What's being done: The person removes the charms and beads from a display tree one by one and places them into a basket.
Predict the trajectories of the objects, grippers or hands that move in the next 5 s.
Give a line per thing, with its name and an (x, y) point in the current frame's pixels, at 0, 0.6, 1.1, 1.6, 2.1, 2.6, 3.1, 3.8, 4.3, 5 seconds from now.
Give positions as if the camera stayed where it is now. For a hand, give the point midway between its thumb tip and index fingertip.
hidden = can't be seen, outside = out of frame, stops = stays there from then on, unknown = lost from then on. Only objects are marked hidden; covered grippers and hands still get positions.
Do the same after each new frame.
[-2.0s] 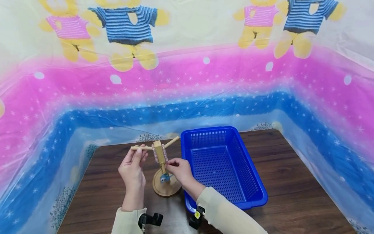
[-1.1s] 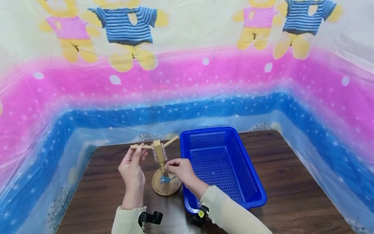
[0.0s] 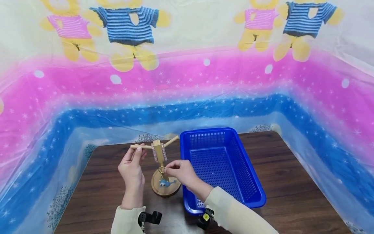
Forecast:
blue charm keychain: (165, 181) (164, 184) (166, 186) (171, 189) (185, 184) (193, 174) (196, 167) (196, 162) (195, 164) (197, 172)
right hand: (163, 168) (163, 169) (164, 172) (170, 172) (183, 167) (193, 157) (195, 151) (195, 148) (194, 149) (195, 158)

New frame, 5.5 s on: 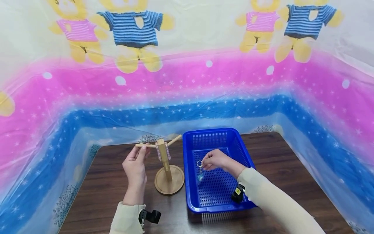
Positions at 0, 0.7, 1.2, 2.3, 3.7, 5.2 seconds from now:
left hand: (144, 142) (143, 142) (144, 142) (144, 142) (143, 142) (149, 132)
right hand: (198, 161) (200, 156) (200, 156) (208, 162) (187, 141) (166, 154)

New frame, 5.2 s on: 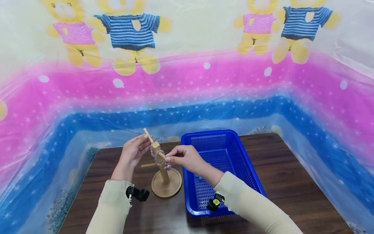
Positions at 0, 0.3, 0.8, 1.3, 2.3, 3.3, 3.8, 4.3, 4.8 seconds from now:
pink bead bracelet: (161, 158) (161, 158) (161, 158) (161, 158) (161, 158) (159, 160) (158, 162) (158, 164) (160, 167)
left hand: (147, 134) (154, 133) (148, 135) (141, 151) (145, 154) stops
right hand: (164, 157) (157, 162) (154, 162) (154, 161) (155, 158) (160, 152) (159, 153) (158, 154) (157, 157)

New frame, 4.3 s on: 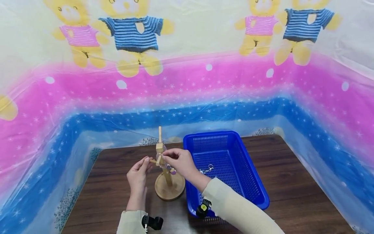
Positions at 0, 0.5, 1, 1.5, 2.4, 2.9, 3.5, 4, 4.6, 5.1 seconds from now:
pink bead bracelet: (161, 161) (162, 164) (160, 167) (159, 171) (187, 171) (203, 170) (209, 182) (211, 187) (212, 186) (215, 185)
right hand: (160, 154) (159, 157) (159, 160) (156, 163) (182, 163) (197, 161) (204, 173) (206, 177) (211, 175) (212, 175)

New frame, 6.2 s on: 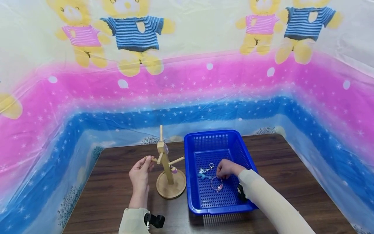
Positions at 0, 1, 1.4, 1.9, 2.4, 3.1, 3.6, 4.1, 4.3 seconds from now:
left hand: (149, 154) (150, 154) (150, 154) (149, 155) (150, 154) (151, 151) (156, 148) (158, 149) (159, 149)
right hand: (213, 174) (209, 159) (201, 154) (183, 153) (179, 155) (178, 164) (172, 172) (164, 177) (162, 177)

